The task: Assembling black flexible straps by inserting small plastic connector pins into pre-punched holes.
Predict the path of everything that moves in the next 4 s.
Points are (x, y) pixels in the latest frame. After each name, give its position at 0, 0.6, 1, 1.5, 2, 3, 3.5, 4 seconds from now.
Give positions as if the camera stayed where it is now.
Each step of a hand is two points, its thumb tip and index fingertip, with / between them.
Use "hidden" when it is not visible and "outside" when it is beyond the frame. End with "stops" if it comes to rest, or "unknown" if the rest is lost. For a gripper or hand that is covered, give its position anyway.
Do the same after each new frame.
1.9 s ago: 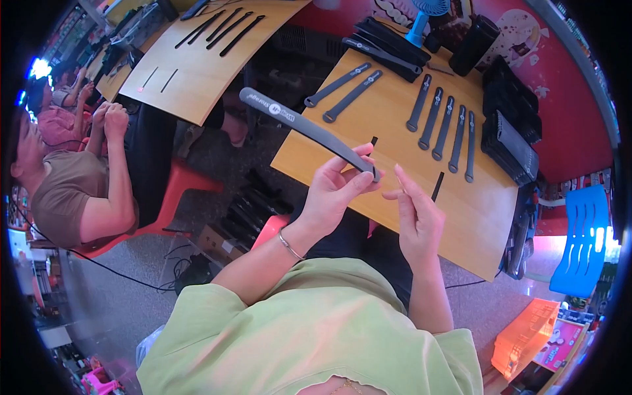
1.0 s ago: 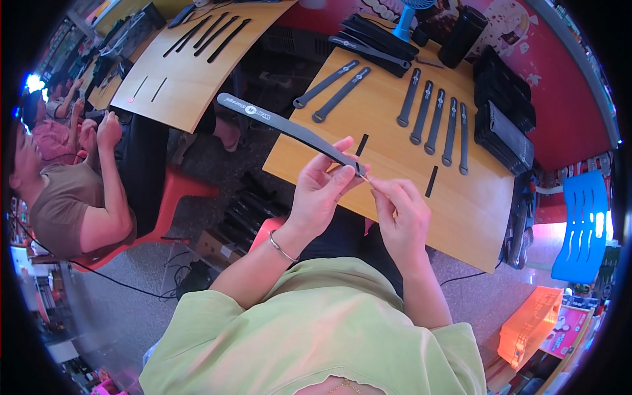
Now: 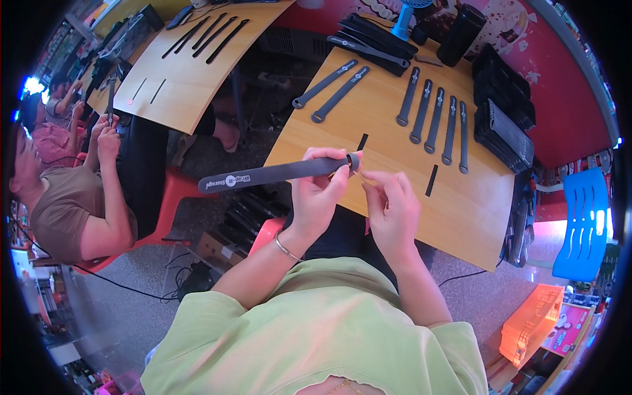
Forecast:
black strap with white logo: (279, 173) (301, 178) (299, 164) (306, 143) (325, 111) (345, 104) (353, 99) (336, 97)
thin wooden pick: (359, 174) (361, 170) (358, 165) (373, 161) hidden hidden (378, 165) (369, 152)
left hand: (349, 166)/(344, 151) (353, 168)/(350, 145) (355, 167)/(357, 145) (371, 162)/(370, 156) (373, 173)/(366, 164) (375, 175)/(369, 172) (372, 178)/(362, 178) (363, 175)/(355, 179)
right hand: (369, 184)/(371, 173) (367, 177)/(372, 170) (372, 174)/(371, 152) (382, 171)/(380, 155) (381, 175)/(374, 163) (384, 178)/(376, 167) (390, 172)/(385, 159) (386, 166)/(384, 155)

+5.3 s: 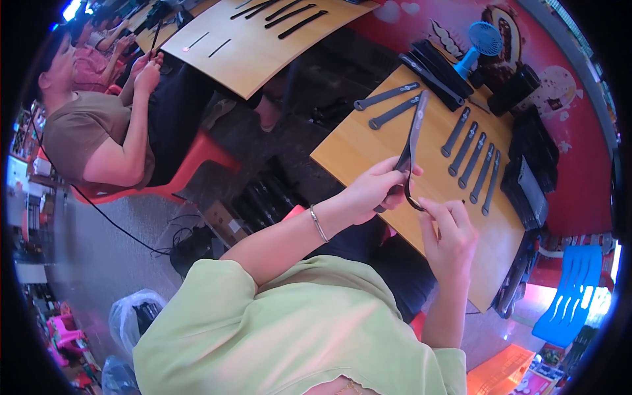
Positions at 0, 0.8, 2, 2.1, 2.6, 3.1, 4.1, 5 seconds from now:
black strap with white logo: (412, 143) (427, 170) (346, 114) (343, 112) (362, 116) (408, 162) (400, 151) (378, 152)
black strap with white logo: (409, 190) (452, 176) (425, 130) (417, 132) stops
thin wooden pick: hidden (447, 215) hidden hidden (407, 164) (418, 183) (437, 222) (422, 214)
left hand: (408, 175)/(421, 171) (415, 189)/(427, 199) (340, 132)/(361, 134) (340, 130)/(359, 131) (370, 134)/(383, 128) (432, 209)/(439, 188) (429, 208)/(433, 185) (413, 188)/(421, 176)
right hand: (429, 214)/(431, 198) (458, 172)/(458, 166) (419, 141)/(416, 133) (415, 140)/(413, 133) (404, 168)/(410, 165) (440, 226)/(446, 220) (458, 223)/(448, 211) (431, 227)/(439, 203)

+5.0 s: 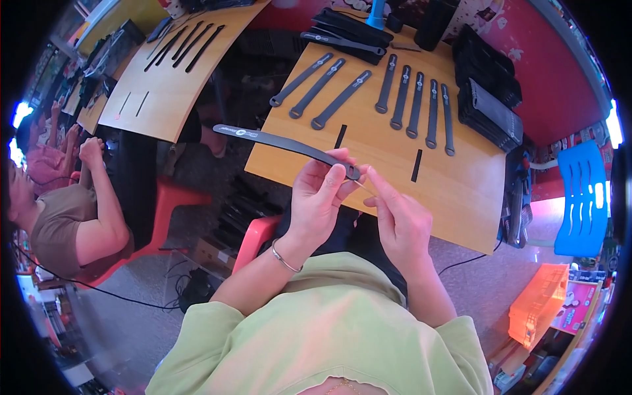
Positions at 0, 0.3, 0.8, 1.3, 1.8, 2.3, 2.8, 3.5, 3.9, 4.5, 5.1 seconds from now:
black strap with white logo: (289, 144) (278, 152) (288, 168) (290, 167) (290, 168) (292, 169) (295, 153) (285, 168) (278, 152) (291, 117) (290, 112)
thin wooden pick: (363, 187) (364, 186) (367, 177) (359, 179) (361, 175) (361, 172) (355, 159) (354, 160) (344, 155) (354, 154) (355, 148)
left hand: (339, 165)/(347, 148) (343, 168)/(346, 151) (342, 164)/(343, 145) (343, 167)/(341, 153) (345, 169)/(340, 154) (348, 171)/(343, 158) (354, 165)/(348, 152) (350, 162)/(351, 167) (343, 158)/(347, 158) (351, 160)/(346, 156) (347, 164)/(342, 167)
right hand: (382, 196)/(376, 168) (382, 196)/(379, 167) (378, 186)/(382, 173) (376, 185)/(376, 182) (368, 186)/(368, 183) (366, 183)/(367, 178) (369, 170)/(369, 152) (365, 171)/(366, 152) (364, 169)/(355, 151) (361, 166)/(357, 152) (364, 160)/(360, 145)

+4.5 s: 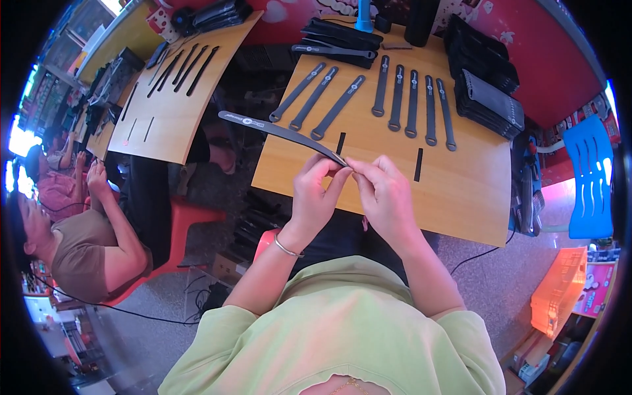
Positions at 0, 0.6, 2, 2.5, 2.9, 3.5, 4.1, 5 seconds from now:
black strap with white logo: (287, 133) (286, 128) (324, 133) (315, 140) (342, 131) (405, 118) (403, 169) (383, 183)
thin wooden pick: (346, 164) (346, 158) (373, 196) (444, 169) (468, 128) (480, 131) stops
left hand: (350, 168)/(345, 165) (347, 173)/(341, 176) (346, 189)/(362, 192) (324, 173)/(340, 153) (350, 171)/(368, 165) (397, 156)/(407, 158) (392, 177)/(393, 195) (362, 190)/(359, 202)
right hand: (360, 173)/(355, 160) (362, 167)/(356, 153) (376, 209)/(381, 187) (452, 173)/(448, 167) (474, 135)/(474, 128) (394, 161)/(395, 126) (494, 126)/(464, 131) (501, 125)/(481, 124)

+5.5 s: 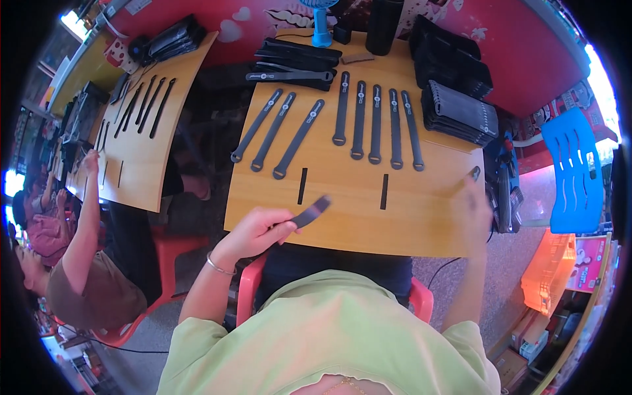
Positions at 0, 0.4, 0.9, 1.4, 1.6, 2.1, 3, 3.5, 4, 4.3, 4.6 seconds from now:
black strap with white logo: (299, 219) (361, 237) (344, 193) (346, 174) stops
black strap with white logo: (472, 180) (452, 196) stops
left hand: (297, 224)/(298, 231) (344, 242)/(339, 237) (312, 191)/(320, 187) (308, 166)/(309, 160) (306, 166)/(305, 159) (308, 165)/(306, 160) (306, 165)/(304, 159) (306, 165)/(304, 159) (331, 153)/(336, 141) (488, 222)/(477, 198) (375, 173)/(358, 155)
right hand: (477, 195)/(477, 182) (394, 225)/(385, 201) (395, 196)/(389, 188) (397, 178)/(395, 173) (396, 176)/(398, 175) (395, 178)/(401, 178) (394, 177)/(400, 177) (394, 176)/(401, 176) (394, 170)/(397, 163) (403, 138)/(399, 110) (285, 177)/(270, 149)

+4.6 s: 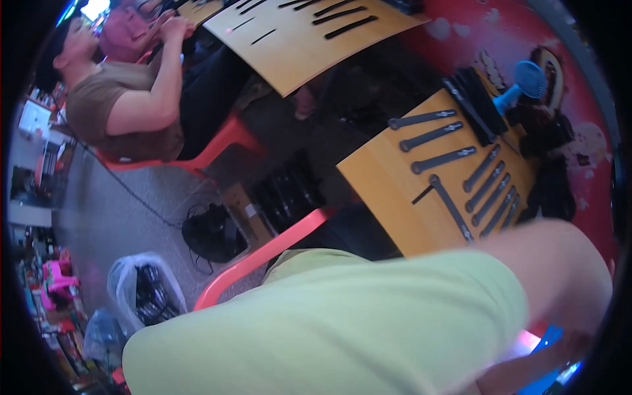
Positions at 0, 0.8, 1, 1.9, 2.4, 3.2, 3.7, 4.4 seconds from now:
black strap with white logo: (493, 286) (493, 286) (487, 283) (454, 268) (440, 231) (446, 215) stops
left hand: (511, 231)/(506, 210) (530, 231)/(534, 216) (544, 318)/(552, 311) (450, 249)/(463, 235) (424, 204)/(428, 201) (426, 175)/(427, 172) stops
right hand: (467, 181)/(465, 151) (468, 202)/(468, 182) (506, 275)/(514, 259) (457, 277)/(467, 275) (467, 264)/(468, 255) (469, 252)/(475, 250) stops

